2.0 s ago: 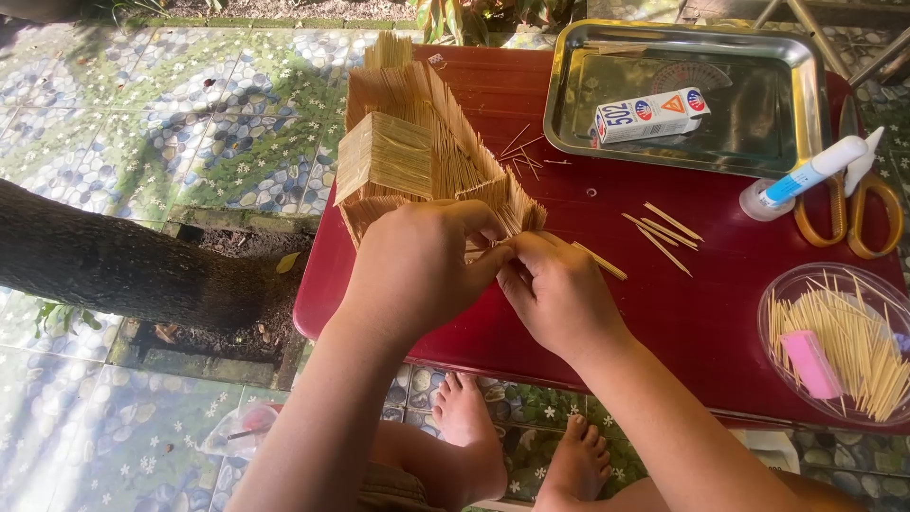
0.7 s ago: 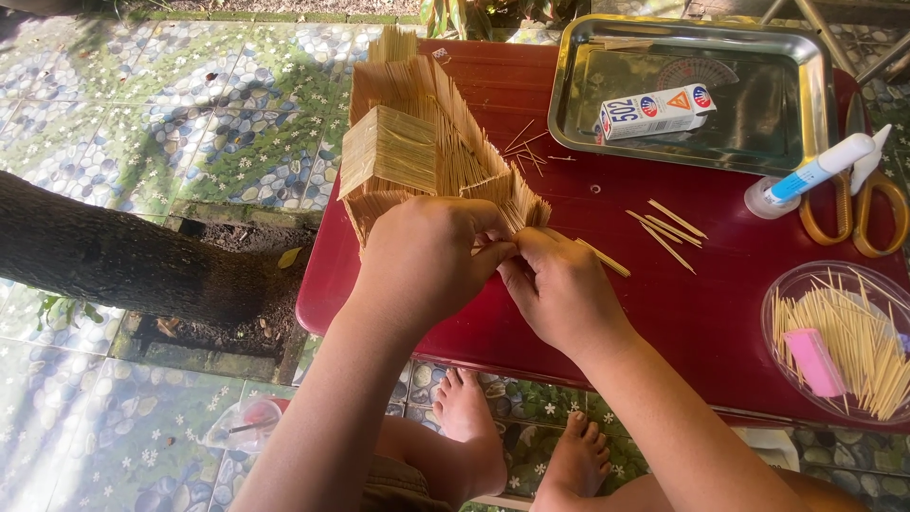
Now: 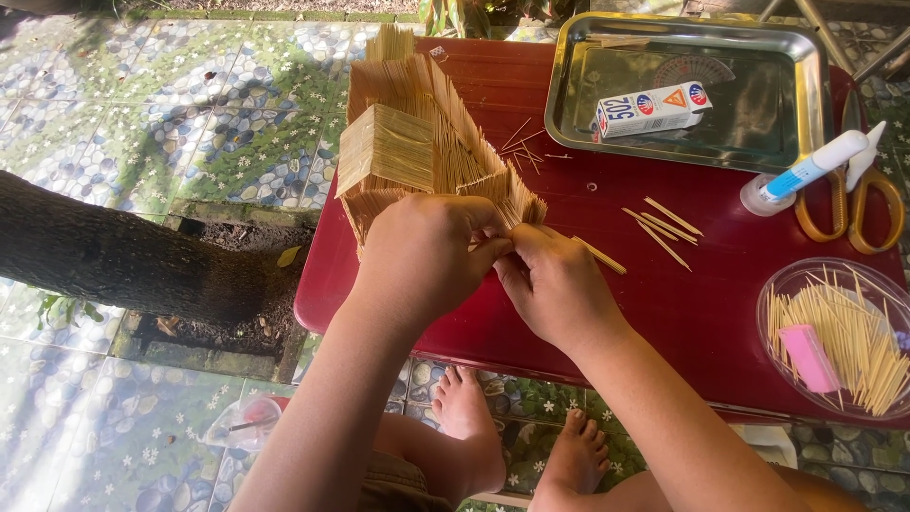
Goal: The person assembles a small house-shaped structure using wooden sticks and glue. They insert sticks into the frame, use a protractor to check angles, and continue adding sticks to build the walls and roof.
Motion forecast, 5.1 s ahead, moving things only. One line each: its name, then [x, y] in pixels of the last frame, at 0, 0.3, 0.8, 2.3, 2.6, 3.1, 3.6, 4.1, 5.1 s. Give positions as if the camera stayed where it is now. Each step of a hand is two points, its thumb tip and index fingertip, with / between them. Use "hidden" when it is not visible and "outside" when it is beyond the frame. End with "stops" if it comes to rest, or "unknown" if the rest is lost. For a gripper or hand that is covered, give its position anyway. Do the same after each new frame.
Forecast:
thin strip of glued toothpicks: hidden hidden hidden hidden hidden hidden hidden [505, 265] [529, 265]
left hand: [500, 247]/[492, 240] [498, 248]/[492, 240] [495, 246]/[492, 240] [501, 237]/[490, 238] [505, 237]/[492, 238] [507, 234]/[492, 240] [501, 239]/[486, 231] [473, 199]/[489, 199] [496, 237]/[532, 213]
right hand: [495, 245]/[511, 265] [495, 245]/[513, 268] [493, 248]/[513, 269] [494, 243]/[499, 255] [496, 243]/[502, 259] [493, 241]/[503, 262] [492, 242]/[498, 259] [534, 278]/[522, 247] [553, 252]/[534, 257]

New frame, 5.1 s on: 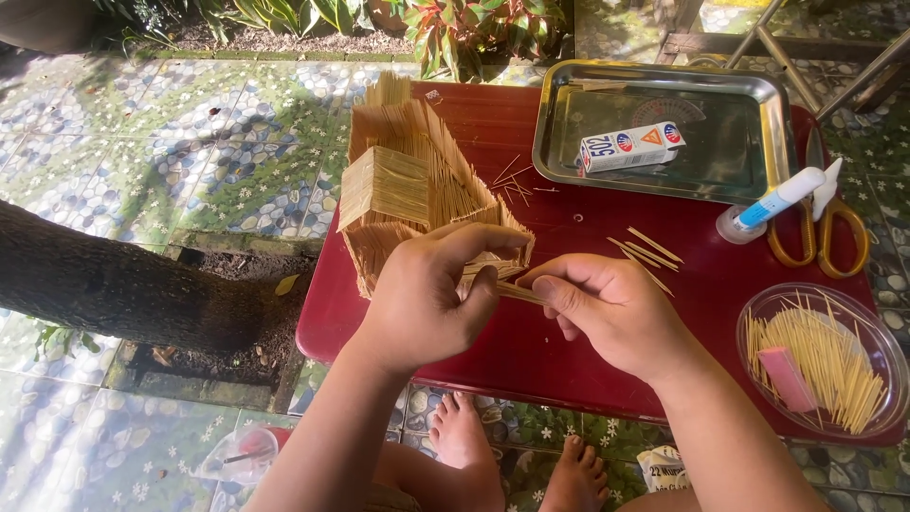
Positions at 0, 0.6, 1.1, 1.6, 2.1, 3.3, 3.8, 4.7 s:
thin strip of glued toothpicks: [520, 293] [537, 269] [516, 266] [496, 263] hidden hidden hidden hidden
left hand: [488, 269]/[520, 246] [528, 283]/[532, 276] [524, 269]/[528, 262] [508, 265]/[500, 262] [502, 254]/[495, 260] [497, 263]/[498, 258] [495, 265]/[494, 261] [493, 267]/[492, 264]
right hand: [542, 281]/[525, 286] [547, 266]/[535, 259] [516, 270]/[517, 277] [501, 267]/[503, 266] [495, 267]/[493, 264] [491, 269]/[499, 281] stops

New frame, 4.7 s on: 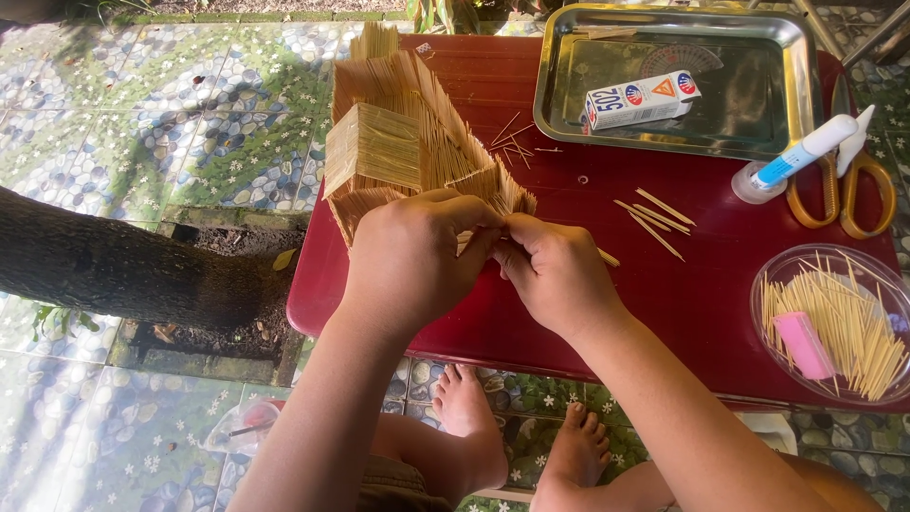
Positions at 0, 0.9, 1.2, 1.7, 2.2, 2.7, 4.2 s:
thin strip of glued toothpicks: hidden [480, 238] [480, 238] [481, 239] [481, 240] [487, 253] [540, 238]
left hand: [490, 233]/[489, 231] [489, 239]/[481, 236] [484, 238]/[482, 237] [483, 238]/[482, 236] [487, 244]/[482, 224] [450, 196]/[467, 181] [585, 308]/[613, 271]
right hand: [487, 237]/[493, 246] [490, 244]/[493, 255] [487, 245]/[491, 257] [485, 241]/[498, 260] [489, 241]/[499, 258] [506, 252]/[494, 236] [626, 255]/[633, 269]

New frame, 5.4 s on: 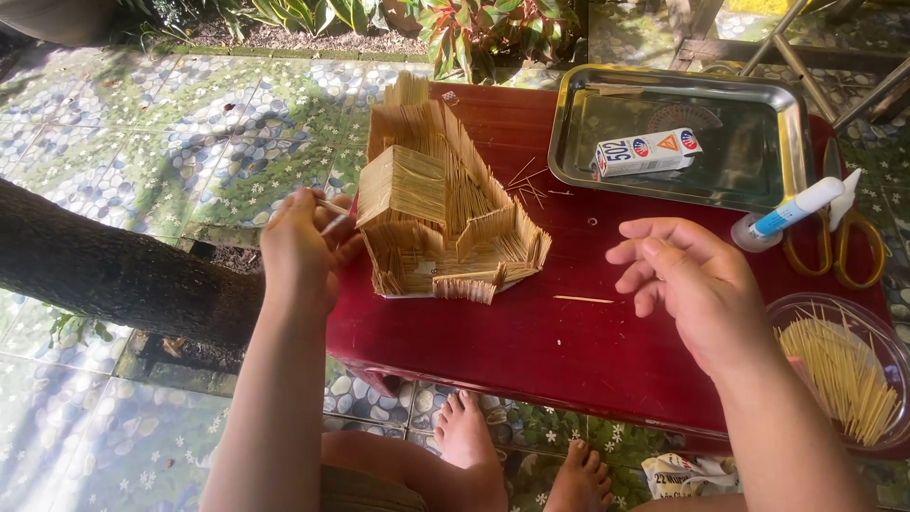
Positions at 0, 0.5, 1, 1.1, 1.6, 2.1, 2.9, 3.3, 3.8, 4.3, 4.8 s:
toothpick house model: [441, 208] [491, 208] [499, 206] stops
thin strip of glued toothpicks: [334, 215] [407, 228] hidden hidden hidden hidden hidden hidden hidden hidden hidden
left hand: [300, 192]/[325, 197] [385, 207]/[404, 215] [522, 281]/[514, 275] [518, 285]/[506, 278] [522, 288]/[510, 295] [522, 286]/[506, 298] [527, 290]/[513, 297] [532, 291]/[504, 302] [511, 280]/[496, 302] [509, 279]/[496, 299] [504, 284]/[492, 304]
right hand: [646, 247]/[621, 237] [670, 220]/[621, 219] [714, 214]/[674, 209] [709, 212]/[671, 212] [710, 213]/[671, 210] [713, 214]/[673, 210] [657, 239]/[642, 228] [573, 288]/[562, 272] [532, 282]/[533, 279] [531, 280]/[539, 279] [529, 282]/[541, 284]

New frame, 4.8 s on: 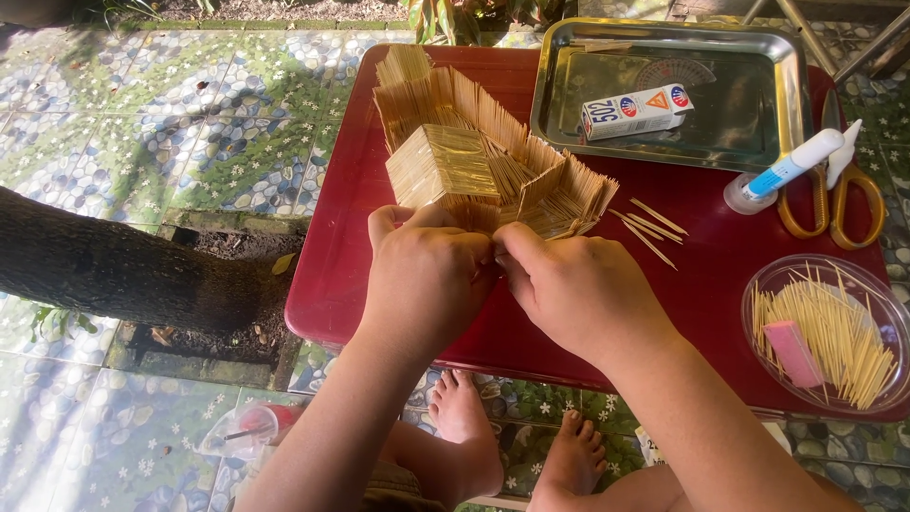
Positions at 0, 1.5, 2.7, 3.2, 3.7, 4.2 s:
left hand: [482, 259]/[470, 280] [487, 263]/[478, 273] [294, 162]/[273, 121] [371, 157]/[367, 156] [367, 158]/[374, 140] [345, 170]/[353, 139]
right hand: [507, 255]/[520, 257] [531, 263]/[517, 255] [671, 219]/[665, 208] [630, 250]/[599, 197] [627, 256]/[595, 226] [597, 290]/[583, 276]

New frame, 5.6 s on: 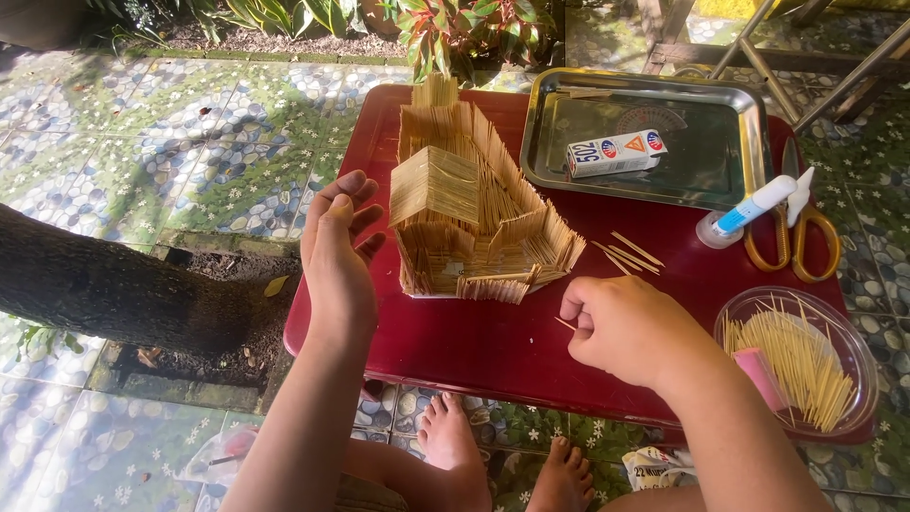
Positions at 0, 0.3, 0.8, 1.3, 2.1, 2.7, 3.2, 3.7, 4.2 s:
single toothpick: [566, 324] [583, 295] [568, 292] [610, 282] [637, 263] [558, 285] [538, 264] stops
right hand: [585, 341]/[580, 333] [594, 302]/[583, 304] [576, 293]/[572, 296] [614, 280]/[610, 294] [643, 269]/[637, 280] [567, 285]/[565, 290] [550, 278]/[551, 285] stops

